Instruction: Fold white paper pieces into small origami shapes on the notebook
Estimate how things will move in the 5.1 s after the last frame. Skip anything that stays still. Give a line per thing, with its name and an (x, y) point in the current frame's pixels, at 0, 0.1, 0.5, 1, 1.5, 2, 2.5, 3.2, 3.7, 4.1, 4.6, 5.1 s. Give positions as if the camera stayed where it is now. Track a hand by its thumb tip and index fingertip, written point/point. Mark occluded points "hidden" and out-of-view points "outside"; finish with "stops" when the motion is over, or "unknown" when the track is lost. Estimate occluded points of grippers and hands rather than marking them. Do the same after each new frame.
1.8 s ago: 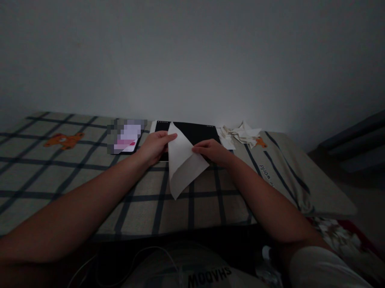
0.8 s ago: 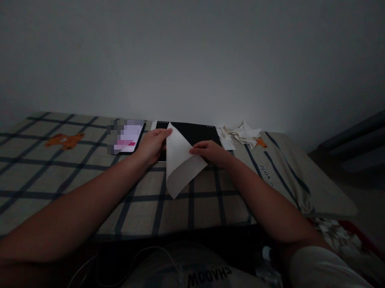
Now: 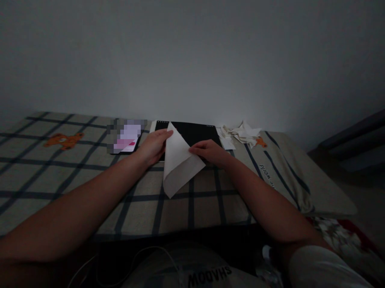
white paper sheet: (179, 161) (180, 161) (181, 159) (181, 159) (181, 161) (180, 162) (180, 162) (184, 150) (182, 149) (184, 158) (184, 160) (185, 165)
left hand: (175, 133)/(177, 134) (174, 133)/(177, 133) (174, 132)/(174, 133) (173, 131)/(173, 133) (169, 127)/(171, 128) (167, 125)/(168, 125) (166, 125)/(165, 125) (179, 138)/(178, 141) (177, 138)/(175, 139) (182, 144)/(179, 146) (180, 142)/(180, 143) (183, 144)/(183, 145)
right hand: (190, 150)/(189, 154) (190, 151)/(189, 154) (190, 149)/(189, 153) (189, 150)/(189, 153) (188, 151)/(189, 153) (188, 152)/(188, 153) (187, 152)/(188, 153) (194, 141)/(193, 143) (196, 142)/(196, 144) (194, 143)/(193, 145) stops

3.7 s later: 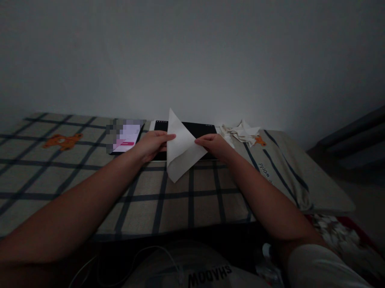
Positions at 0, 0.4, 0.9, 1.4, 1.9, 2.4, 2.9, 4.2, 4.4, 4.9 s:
white paper sheet: (182, 149) (183, 158) (184, 159) (184, 165) (183, 166) (182, 172) (179, 177) (178, 182) (179, 178) (180, 165)
left hand: (176, 137)/(175, 139) (181, 144)/(178, 145) (180, 141)/(179, 143) (182, 144)/(183, 145) (181, 141)/(181, 143) (184, 143)/(183, 147) (185, 143)/(184, 146) (188, 147)/(188, 152) (185, 144)/(184, 148) (185, 142)/(182, 148)
right hand: (195, 141)/(195, 144) (193, 143)/(192, 144) (192, 144)/(193, 146) (192, 143)/(191, 145) (190, 145)/(190, 146) (189, 144)/(188, 146) (188, 144)/(188, 146) (191, 137)/(192, 147) (189, 140)/(188, 147) (189, 141)/(189, 146)

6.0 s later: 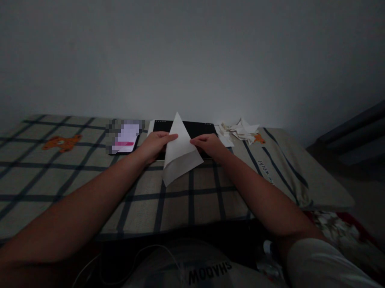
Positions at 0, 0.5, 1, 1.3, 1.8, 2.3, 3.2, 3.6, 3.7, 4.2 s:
white paper sheet: (180, 152) (181, 149) (184, 144) (186, 143) (187, 140) (189, 138) (183, 140) stops
left hand: (178, 137)/(174, 142) (178, 138)/(176, 141) (177, 140)/(177, 142) (177, 140)/(178, 143) (175, 142)/(175, 143) (173, 139)/(172, 134) (189, 157)/(192, 150) (186, 152)/(187, 151) (186, 151)/(185, 152) (181, 150)/(184, 149)
right hand: (191, 142)/(190, 145) (192, 142)/(191, 143) (195, 138)/(194, 139) (197, 136)/(196, 137) (199, 135)/(198, 136) (201, 136)/(200, 138) (195, 142)/(197, 146) (198, 144)/(194, 139) (197, 144)/(194, 141) (195, 148)/(188, 147)

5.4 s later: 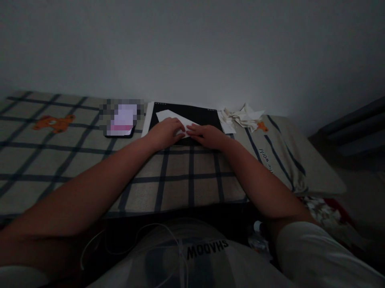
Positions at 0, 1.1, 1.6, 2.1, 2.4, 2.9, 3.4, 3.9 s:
right hand: (192, 138)/(185, 133) (208, 138)/(203, 133) (200, 132)/(194, 130) (192, 127)/(186, 125) (193, 125)/(189, 124) (187, 121)/(183, 121) (179, 117)/(175, 118) (178, 117)/(174, 117)

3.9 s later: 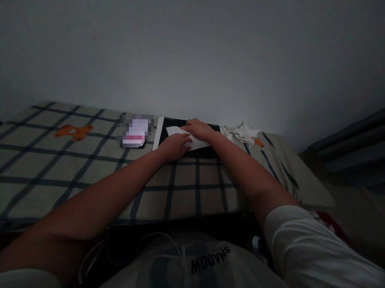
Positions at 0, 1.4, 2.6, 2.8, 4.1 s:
left hand: (190, 148)/(192, 143) (190, 147)/(191, 142) (185, 145)/(188, 143) (185, 147)/(190, 145) (187, 156)/(193, 151)
right hand: (185, 131)/(181, 130) (222, 147)/(216, 147) (199, 142)/(197, 143) (204, 139)/(203, 128) (204, 138)/(205, 135)

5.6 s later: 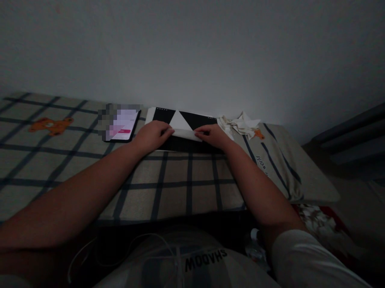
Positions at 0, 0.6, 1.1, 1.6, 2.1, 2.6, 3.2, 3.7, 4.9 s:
white paper sheet: (182, 127) (179, 129) (180, 130) (180, 130) (186, 130) (185, 133) stops
left hand: (174, 131)/(172, 133) (173, 131)/(172, 129) (175, 133)/(177, 129) (174, 134)/(178, 132) (183, 139)/(183, 132) (181, 141)/(183, 130) (180, 142)/(182, 131) (180, 147)/(182, 130) (179, 145)/(179, 128)
right hand: (196, 135)/(193, 134) (196, 133)/(193, 133) (195, 134)/(193, 134) (192, 138)/(185, 130) (189, 138)/(188, 135) (191, 138)/(186, 132) (188, 143)/(185, 132) (186, 147)/(185, 133) (186, 145)/(180, 136)

